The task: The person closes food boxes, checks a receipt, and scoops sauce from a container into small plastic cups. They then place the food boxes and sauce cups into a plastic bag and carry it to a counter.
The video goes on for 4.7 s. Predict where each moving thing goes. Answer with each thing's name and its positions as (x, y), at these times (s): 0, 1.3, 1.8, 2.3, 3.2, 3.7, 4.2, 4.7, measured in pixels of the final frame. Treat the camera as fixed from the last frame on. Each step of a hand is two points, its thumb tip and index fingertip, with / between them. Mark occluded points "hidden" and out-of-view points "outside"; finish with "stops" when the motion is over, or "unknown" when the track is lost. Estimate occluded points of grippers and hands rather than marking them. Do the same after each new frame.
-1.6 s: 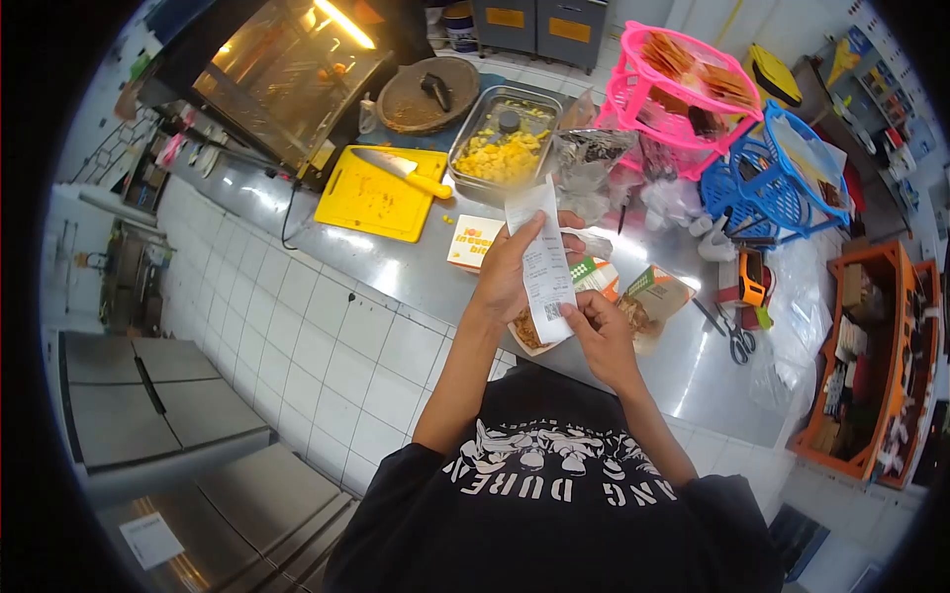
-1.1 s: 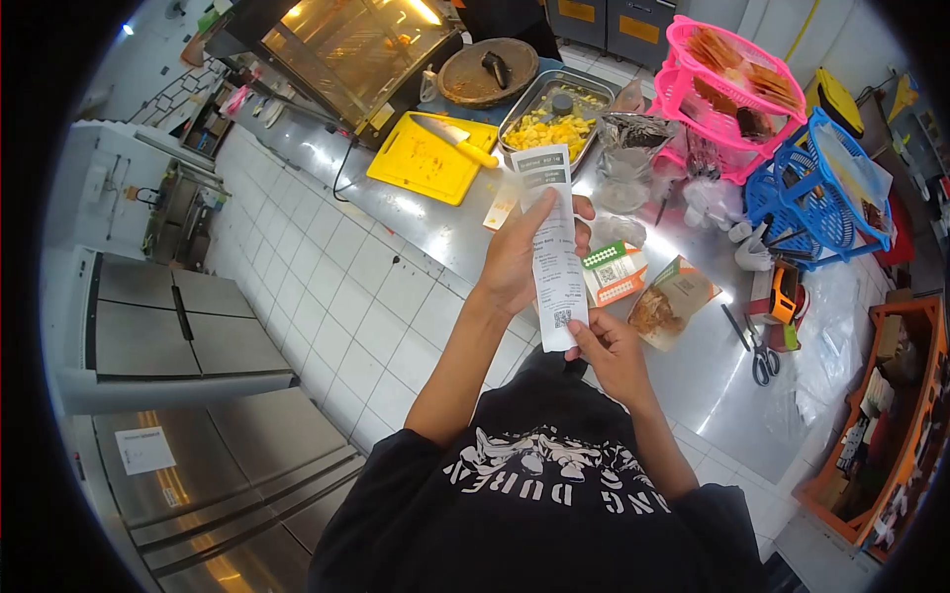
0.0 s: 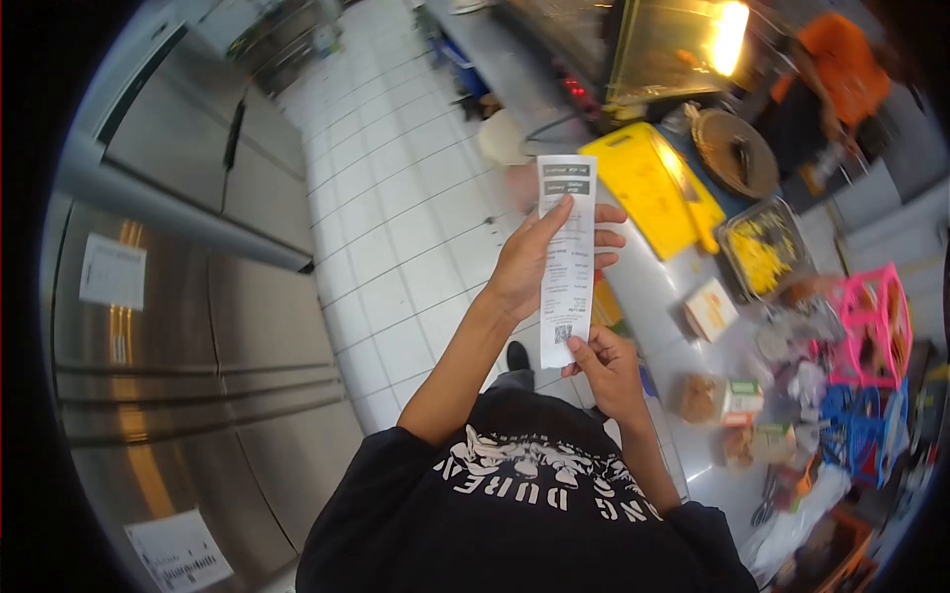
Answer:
white paper receipt: (566, 261) (330, 86) (352, 38) outside outside stops
left hand: (563, 195)/(598, 199) (315, 61)/(322, 62) (343, 21)/(348, 23) outside outside outside outside outside
right hand: (572, 341)/(564, 345) (337, 77)/(346, 80) (357, 30)/(363, 35) outside outside outside outside outside

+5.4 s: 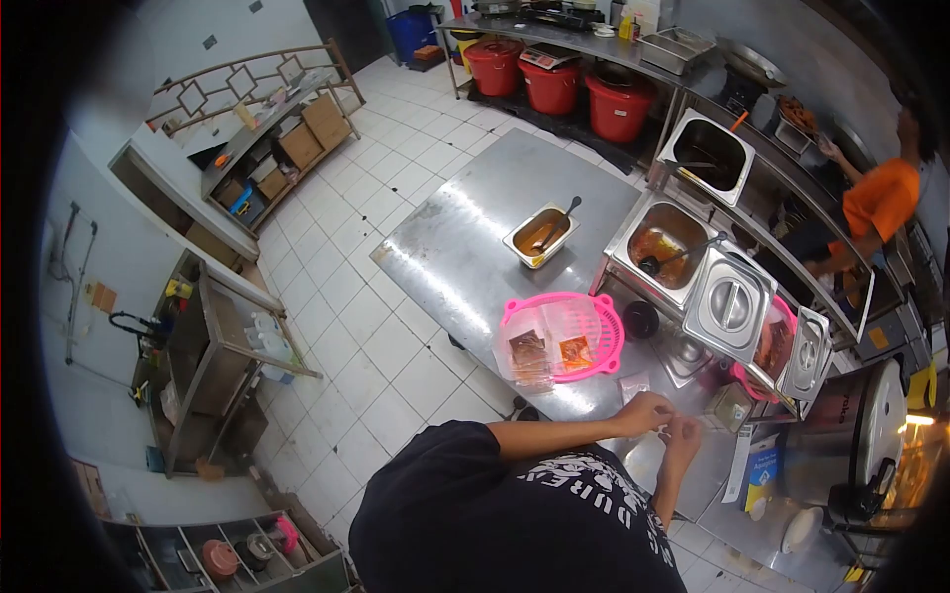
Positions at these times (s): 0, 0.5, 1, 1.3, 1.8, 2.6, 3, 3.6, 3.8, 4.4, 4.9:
small clear zip bag: (667, 424) (652, 443) (655, 429) (654, 430) (653, 424) (608, 382) (563, 384) (564, 354) (577, 313) (582, 266) (589, 262)
black plastic ladle: (678, 254) (678, 254) (678, 254) (678, 254) (678, 254) (678, 254) (679, 254) (666, 267) (658, 268) (685, 282) (693, 276)
left hand: (672, 417)/(671, 414) (661, 437)/(657, 437) (650, 429)/(643, 426) (656, 421)/(650, 416) (643, 422)/(641, 418) (614, 397)/(619, 390) (574, 365)/(584, 371) (575, 347)/(586, 348) (582, 323)/(593, 303) (594, 282)/(594, 256) (600, 281)/(600, 251)
right hand: (678, 417)/(678, 421) (664, 435)/(656, 444) (660, 432)/(661, 435) (651, 439)/(652, 433) (674, 428)/(668, 431) (724, 275)/(730, 280) (711, 223)/(720, 228) (674, 258)/(674, 257) (668, 255)/(668, 255) (716, 284)/(704, 282) (727, 284)/(714, 282)

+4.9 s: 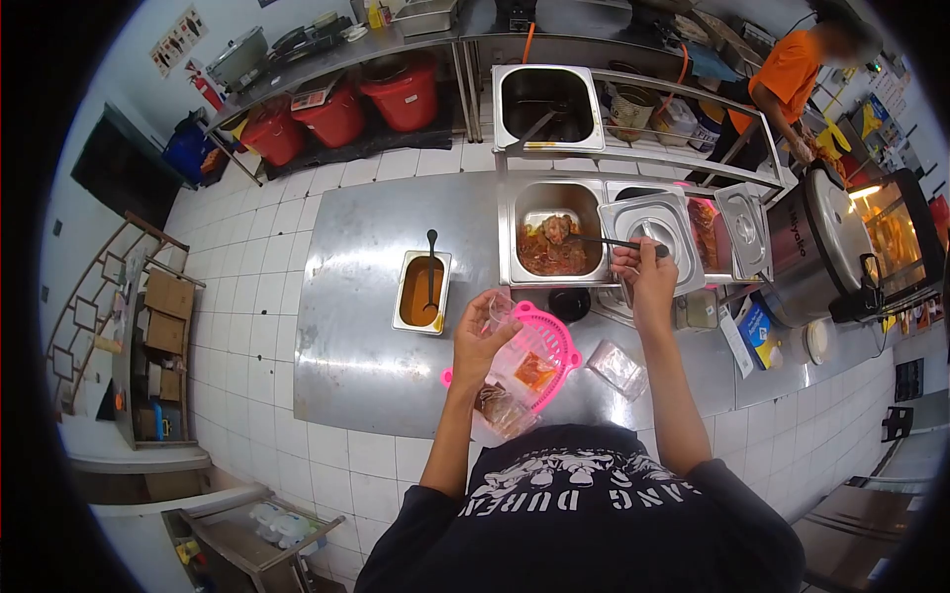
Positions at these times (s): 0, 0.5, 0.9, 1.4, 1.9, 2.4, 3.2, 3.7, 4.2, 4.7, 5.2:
small clear zip bag: (496, 313) (484, 294) (481, 299) (483, 293) (488, 275) (481, 265) (524, 242) (532, 244) (550, 249) (550, 246) (556, 242)
black plastic ladle: (600, 240) (578, 249) (575, 250) (602, 237) (603, 233) (599, 253) (621, 220) (619, 227) (611, 226) (579, 185) (576, 177)
left hand: (521, 325)/(498, 292) (509, 303)/(480, 265) (505, 309)/(477, 273) (505, 302)/(482, 267) (519, 283)/(491, 246) (511, 271)/(482, 237) (543, 254)/(521, 216) (554, 257)/(533, 216) (559, 264)/(545, 225) (563, 259)/(547, 221) (573, 253)/(553, 216)
right hand: (646, 238)/(630, 240) (590, 253)/(589, 251) (611, 237)/(597, 242) (654, 237)/(636, 239) (657, 232)/(638, 234) (648, 253)/(630, 255) (683, 226)/(662, 225) (679, 221)/(658, 223) (648, 204)/(637, 213) (582, 140)/(583, 157) (567, 129)/(577, 140)

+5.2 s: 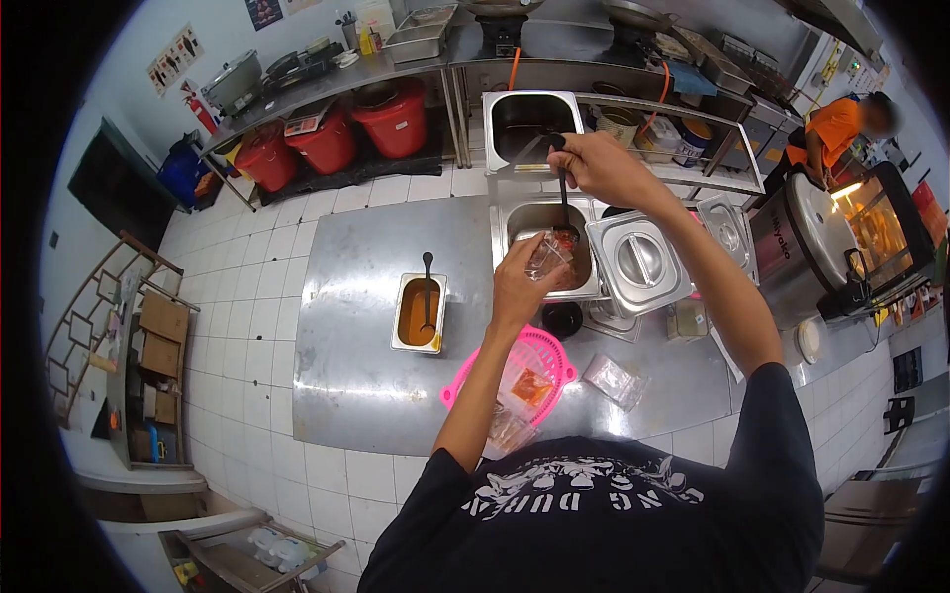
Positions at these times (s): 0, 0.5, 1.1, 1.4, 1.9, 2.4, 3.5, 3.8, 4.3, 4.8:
small clear zip bag: (548, 258) (548, 253) (535, 246) (520, 242) (546, 255) (575, 258) (667, 353) (729, 393) (812, 417) (808, 408)
black plastic ladle: (564, 196) (553, 203) (560, 181) (594, 228) (594, 228) (594, 228) (594, 228) (594, 228) hidden hidden
left hand: (564, 268)/(544, 233) (566, 261)/(544, 228) (554, 250)/(525, 222) (545, 239)/(506, 215) (569, 252)/(529, 218) (560, 241)/(563, 235) (662, 341)/(661, 338) (737, 387)/(737, 386) (812, 412)/(810, 411) (770, 370)/(773, 372)
right hand: (555, 151)/(563, 161) (547, 182)/(540, 170) (568, 161)/(566, 152) (581, 204)/(596, 176) (578, 240)/(574, 235) (600, 242)/(598, 239) (691, 349)/(683, 346) (739, 391)/(735, 387) (816, 421)/(816, 420) (813, 408)/(811, 407)

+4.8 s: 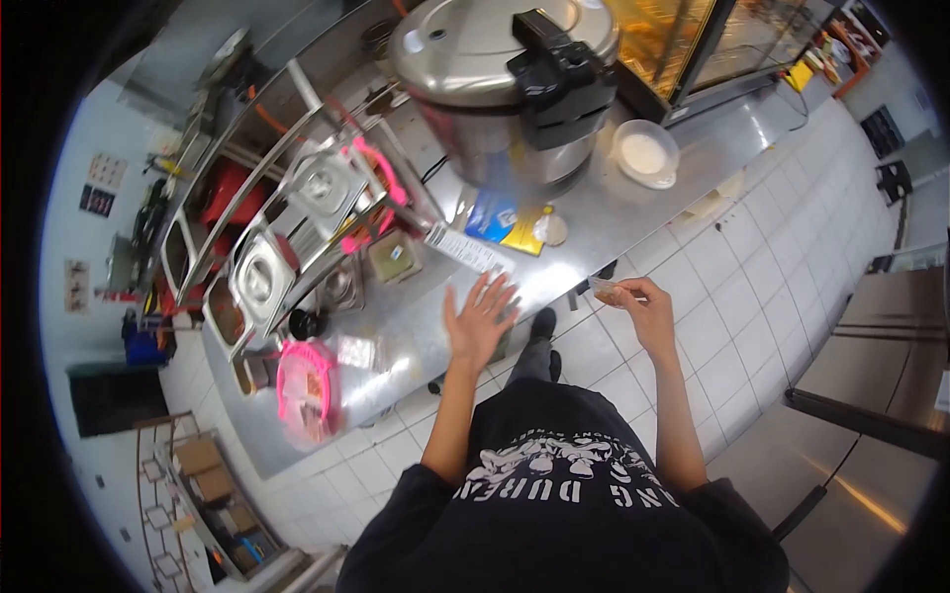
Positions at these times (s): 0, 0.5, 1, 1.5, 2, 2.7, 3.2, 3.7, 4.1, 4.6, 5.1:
small clear zip bag: (606, 292) (687, 230) (795, 196) (792, 145) (727, 144) (579, 202) (570, 190) stops
left hand: (452, 287)/(490, 274) (435, 343)/(456, 342) (617, 240)/(619, 246) (697, 252)/(689, 262) (737, 359)/(728, 367) (620, 463)/(618, 458) (507, 437)/(504, 437) (381, 361)/(375, 360) (382, 365)/(379, 363) (360, 370)/(359, 368) (360, 375)/(358, 370)
right hand: (614, 291)/(614, 288) (699, 228)/(697, 228) (805, 194)/(803, 195) (798, 139)/(796, 141) (735, 139)/(731, 140) (582, 182)/(579, 184) (582, 175)/(583, 165) (385, 366)/(385, 360) (387, 359)/(391, 351) (365, 369)/(362, 358) (367, 371)/(368, 365)

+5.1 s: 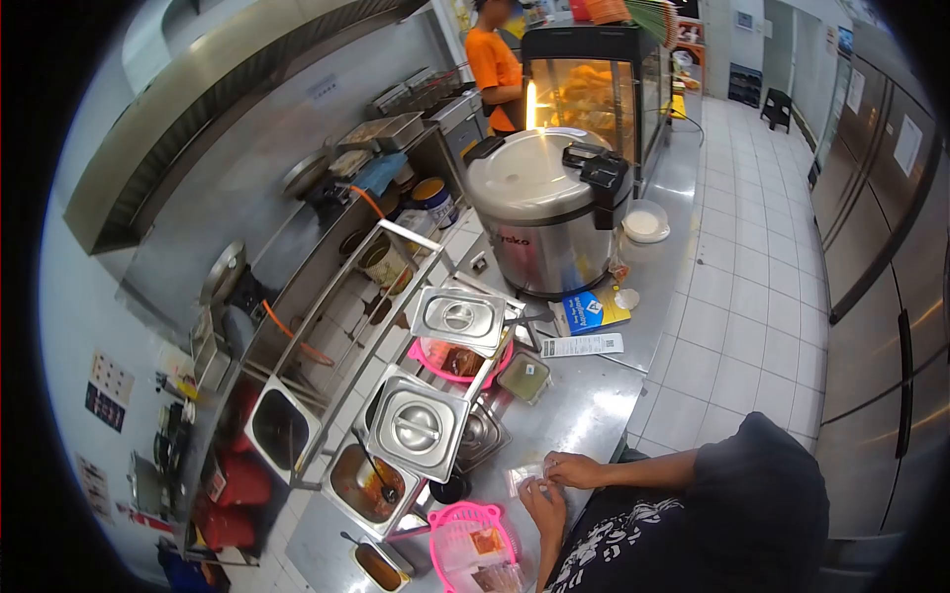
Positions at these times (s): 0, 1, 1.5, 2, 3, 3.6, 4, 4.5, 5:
small clear zip bag: (540, 477) (687, 384) (711, 371) (696, 391) (555, 470) (502, 498) (465, 514) (373, 499) (452, 560)
left hand: (550, 484)/(544, 482) (680, 386)/(671, 383) (726, 373)/(717, 369) (707, 394)/(701, 397) (552, 483)/(552, 487) (505, 510)/(509, 506) (487, 528)/(466, 513) (443, 532)/(441, 525) (468, 554)/(467, 537)
right hand: (551, 481)/(548, 478) (690, 379)/(683, 375) (710, 364)/(708, 362) (693, 399)/(694, 394) (564, 470)/(570, 467) (496, 492)/(498, 494) (469, 510)/(468, 508) (362, 485)/(370, 481) (448, 569)/(452, 566)

